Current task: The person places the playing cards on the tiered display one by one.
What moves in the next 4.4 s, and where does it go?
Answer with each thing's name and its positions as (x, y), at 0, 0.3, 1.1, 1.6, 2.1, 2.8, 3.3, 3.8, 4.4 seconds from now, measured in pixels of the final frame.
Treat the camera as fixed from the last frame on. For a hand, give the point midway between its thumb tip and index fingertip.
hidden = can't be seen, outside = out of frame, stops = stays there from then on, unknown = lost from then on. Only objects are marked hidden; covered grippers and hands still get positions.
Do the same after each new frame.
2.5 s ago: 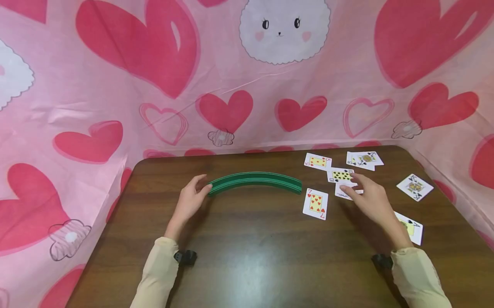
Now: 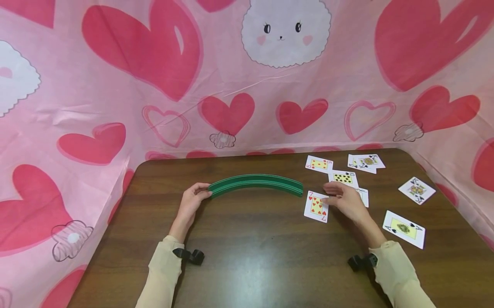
seven of hearts playing card: (316, 206) (316, 206) (317, 208) (318, 208) (322, 210) (328, 206) (331, 198) (329, 183) (322, 173)
right hand: (325, 193) (322, 197) (320, 201) (322, 204) (323, 200) (334, 195) (337, 186) (342, 174) (335, 164)

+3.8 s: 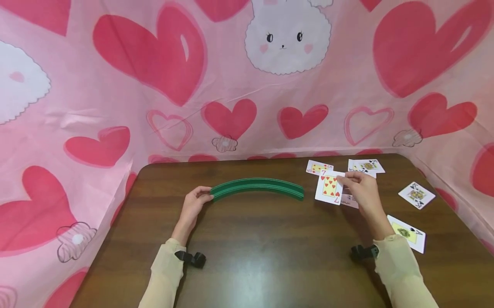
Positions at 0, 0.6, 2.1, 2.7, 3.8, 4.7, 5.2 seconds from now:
seven of hearts playing card: (330, 187) (322, 177) (287, 159) (279, 156) (268, 153) (246, 160) (241, 163)
right hand: (342, 178) (336, 168) (299, 150) (292, 145) (280, 143) (256, 150) (250, 153)

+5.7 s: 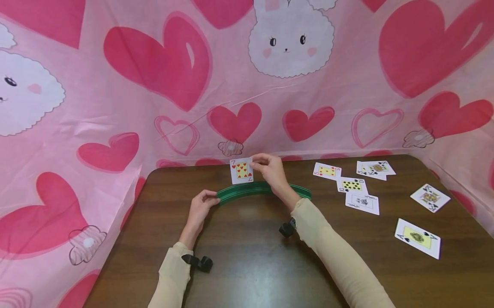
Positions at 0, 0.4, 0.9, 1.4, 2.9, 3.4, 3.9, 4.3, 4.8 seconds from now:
seven of hearts playing card: (242, 170) (237, 174) (231, 176) (227, 178) stops
right hand: (250, 160) (244, 164) (238, 167) (234, 169) stops

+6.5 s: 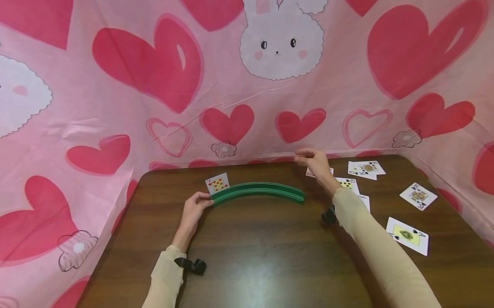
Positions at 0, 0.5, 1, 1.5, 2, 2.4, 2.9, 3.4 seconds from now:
right hand: (297, 155) (315, 158) (325, 162) (328, 163) (328, 166) (324, 171) stops

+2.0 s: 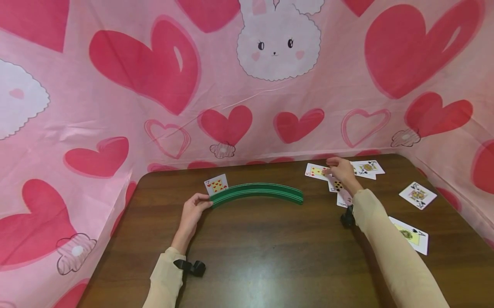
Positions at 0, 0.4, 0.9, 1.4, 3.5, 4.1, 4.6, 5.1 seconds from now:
five of diamonds playing card: (318, 172) (318, 173) (318, 174) (318, 173) (314, 170) (307, 168) (300, 164) (285, 164)
right hand: (327, 166) (323, 171) (323, 172) (324, 169) (324, 167) (316, 167) (309, 163) (295, 161)

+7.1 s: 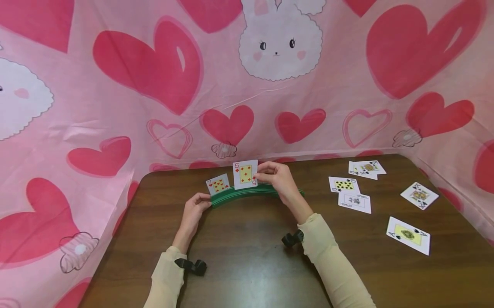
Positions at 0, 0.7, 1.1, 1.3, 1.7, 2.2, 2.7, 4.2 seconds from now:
five of diamonds playing card: (245, 175) (232, 182) (230, 182) (228, 183) (225, 187) (224, 189) stops
right hand: (255, 172) (241, 180) (240, 181) (237, 182) (234, 185) stops

